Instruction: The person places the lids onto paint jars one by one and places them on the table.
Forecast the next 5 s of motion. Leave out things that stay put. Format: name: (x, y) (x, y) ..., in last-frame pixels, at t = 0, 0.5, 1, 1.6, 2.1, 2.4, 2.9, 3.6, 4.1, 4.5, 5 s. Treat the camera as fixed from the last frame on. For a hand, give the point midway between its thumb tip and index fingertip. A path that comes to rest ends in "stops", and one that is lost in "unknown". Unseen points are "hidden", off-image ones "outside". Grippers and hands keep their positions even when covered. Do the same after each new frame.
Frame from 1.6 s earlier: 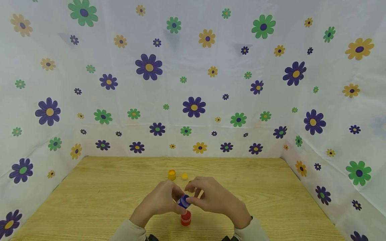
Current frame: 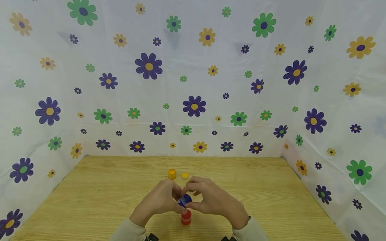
blue paint jar: (183, 202) (183, 203) (183, 203) (178, 197) (167, 196) (166, 196) (165, 197) hidden hidden (166, 199) hidden
blue jar lid: (188, 199) (188, 200) (188, 200) (181, 194) (167, 192) (166, 192) (165, 193) hidden hidden hidden hidden
ochre paint jar: (192, 185) (192, 185) (192, 185) (192, 185) (192, 185) (192, 185) (192, 185) (192, 185) (191, 185) (184, 185) (180, 191)
left hand: (182, 201) (182, 201) (182, 202) (177, 195) (165, 193) (163, 193) (162, 192) (183, 181) (187, 182) (181, 183) (177, 191)
right hand: (178, 196) (180, 199) (179, 200) (182, 187) (196, 179) (198, 179) (200, 178) (201, 178) (202, 178) (203, 181) (202, 187)

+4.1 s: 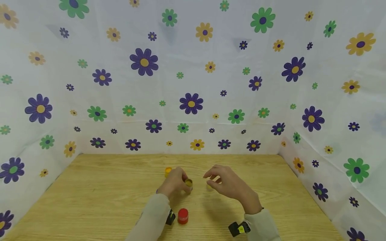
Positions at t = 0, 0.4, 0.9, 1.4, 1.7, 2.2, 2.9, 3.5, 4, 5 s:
ochre paint jar: (188, 184) (181, 184) (177, 191) (180, 194) (181, 193) (184, 195) stops
ochre jar lid: (209, 187) (209, 187) (209, 187) (211, 189) (209, 188) (192, 190) (190, 193) stops
left hand: (184, 181) (178, 182) (174, 190) (177, 192) (178, 193) (183, 194) stops
right hand: (199, 177) (201, 179) (199, 186) (202, 186) (199, 185) (183, 188) (181, 191) (181, 190) (183, 188) (180, 190)

